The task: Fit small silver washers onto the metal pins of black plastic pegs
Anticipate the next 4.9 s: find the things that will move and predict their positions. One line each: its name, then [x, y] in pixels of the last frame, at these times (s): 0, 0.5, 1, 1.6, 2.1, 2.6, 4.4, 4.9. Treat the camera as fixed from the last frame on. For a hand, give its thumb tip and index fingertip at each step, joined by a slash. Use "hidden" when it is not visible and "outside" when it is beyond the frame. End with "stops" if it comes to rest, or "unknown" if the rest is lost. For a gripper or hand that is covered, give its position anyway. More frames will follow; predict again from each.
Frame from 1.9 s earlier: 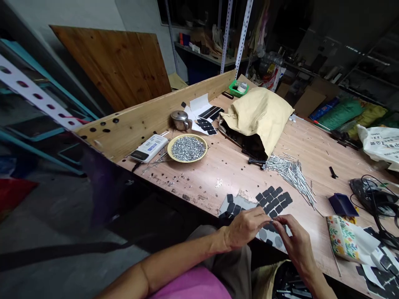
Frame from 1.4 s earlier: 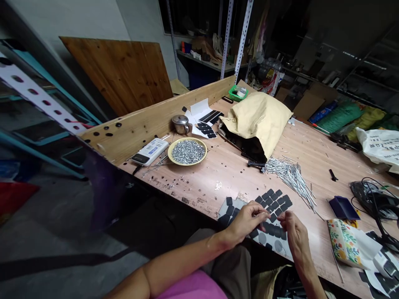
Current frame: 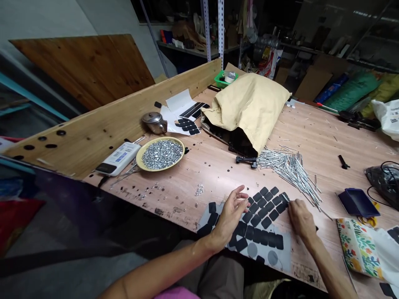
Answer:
open tan sack of pinned pegs: [274, 291] [274, 291] [274, 291] outside outside outside hidden hidden
left hand: [248, 200]/[244, 188] [259, 229]/[257, 213] [262, 298]/outside [269, 296]/outside [262, 294]/[266, 280] [261, 293]/[265, 279] [234, 174]/[237, 166] [238, 176]/[233, 161]
right hand: [281, 213]/[275, 215] [276, 214]/[273, 218] [301, 273]/[295, 269] outside outside outside [281, 197]/[278, 185] [276, 142]/[275, 140]

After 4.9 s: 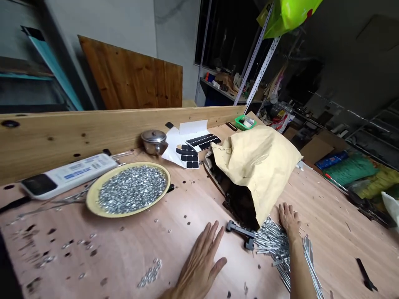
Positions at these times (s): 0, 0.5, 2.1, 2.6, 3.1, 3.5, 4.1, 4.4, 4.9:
tan sack of black pegs: [256, 170] [258, 169] [258, 156] [253, 160] stops
bunch of black plastic pegs: hidden hidden [229, 240] [214, 236] [220, 238] [191, 257] [177, 298] [145, 280] [140, 262]
left hand: [220, 257]/[223, 230] [261, 216]/[255, 226] [274, 190]/[262, 198] [193, 221]/[207, 217] [202, 246]/[210, 242] [205, 271]/[200, 271] [198, 297]/[204, 293] [169, 288]/[170, 282] [159, 273]/[168, 267]
right hand: [279, 208]/[277, 203] [266, 199]/[264, 193] unknown

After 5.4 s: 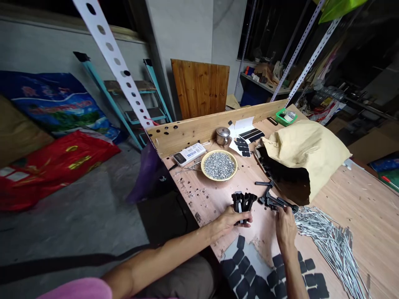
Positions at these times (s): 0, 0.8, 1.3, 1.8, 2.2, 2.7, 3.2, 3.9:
bunch of black plastic pegs: [243, 205] [248, 206] [258, 221] [250, 212] [246, 212] [254, 222] [273, 227] [272, 250]
left hand: [253, 213]/[250, 214] [261, 211]/[257, 213] [267, 235]/[263, 232] [261, 224]/[255, 221] [260, 226]/[252, 221] [266, 240]/[261, 231] [284, 247]/[278, 238] [284, 277]/[276, 266]
right hand: [278, 211]/[273, 208] [281, 214]/[282, 211] [260, 249]/[257, 243] [284, 218]/[284, 229] [291, 225]/[289, 236] outside unknown

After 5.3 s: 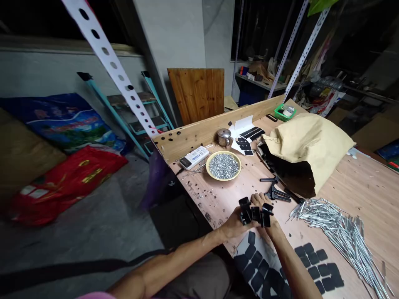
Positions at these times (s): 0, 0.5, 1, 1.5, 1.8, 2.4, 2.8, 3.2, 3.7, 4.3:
bunch of black plastic pegs: [256, 213] [257, 201] [272, 211] [267, 204] [277, 220] [283, 228] [275, 217] [277, 220] [281, 217] [288, 229]
thin metal pin: hidden [286, 201] [299, 218] hidden hidden hidden hidden hidden hidden hidden
left hand: [263, 225]/[257, 217] [265, 213]/[259, 211] [279, 225]/[278, 220] [277, 219]/[274, 215] [278, 232]/[277, 225] [284, 242]/[288, 232] [278, 229]/[278, 225] [281, 236]/[277, 233] [283, 231]/[280, 229] [288, 240]/[286, 232]
right hand: [252, 201]/[246, 198] [300, 203]/[309, 200] [308, 221]/[306, 215] [293, 224]/[293, 230] [314, 230]/[334, 220] [302, 233]/[305, 226] [292, 216]/[294, 225] [299, 220]/[300, 228] [301, 206]/[300, 210] [313, 220]/[326, 218]

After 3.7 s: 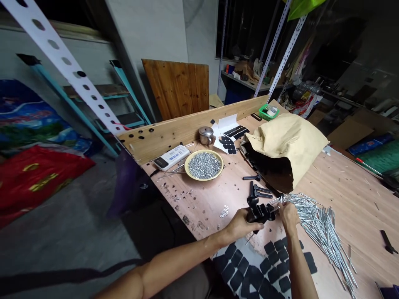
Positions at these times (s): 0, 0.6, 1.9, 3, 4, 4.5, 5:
bunch of black plastic pegs: [261, 213] [268, 225] [258, 207] [270, 215] [284, 215] [282, 217] [277, 215]
left hand: [262, 227]/[260, 225] [268, 235]/[266, 228] [263, 221]/[261, 214] [269, 230]/[269, 221] [286, 221]/[282, 218] [285, 219]/[283, 215] [283, 222]/[279, 209]
right hand: [281, 201]/[280, 205] [288, 213]/[299, 211] [279, 199]/[272, 199] [306, 215]/[291, 208] [283, 219]/[280, 217] [279, 217]/[277, 211] unknown

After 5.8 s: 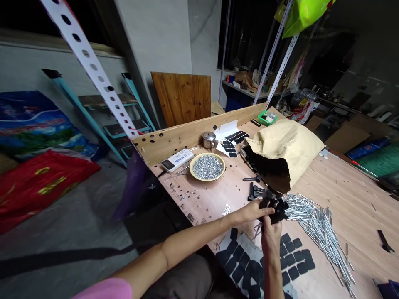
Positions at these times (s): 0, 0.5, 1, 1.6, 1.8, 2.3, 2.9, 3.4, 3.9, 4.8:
bunch of black plastic pegs: [274, 208] [276, 216] [295, 230] [284, 222] [276, 214] [251, 206] [239, 210] stops
black plastic peg: hidden hidden [252, 194] [253, 210] [246, 199] [244, 201] [245, 198] [258, 232] [254, 240] [237, 215]
left hand: [279, 213]/[275, 208] [277, 209]/[274, 205] [265, 198]/[258, 208] [264, 204]/[251, 211] [260, 197]/[250, 208] [257, 200]/[246, 212] [256, 199]/[244, 211] [257, 233]/[250, 242] [263, 234]/[249, 248] [255, 219]/[236, 225]
right hand: [264, 210]/[265, 203] [266, 210]/[272, 206] [273, 218]/[279, 220] [269, 215]/[269, 220] [264, 213]/[266, 217] [249, 208]/[253, 206] [261, 209]/[261, 206] [269, 207]/[263, 192] [292, 232]/[287, 203] [287, 242]/[279, 230]

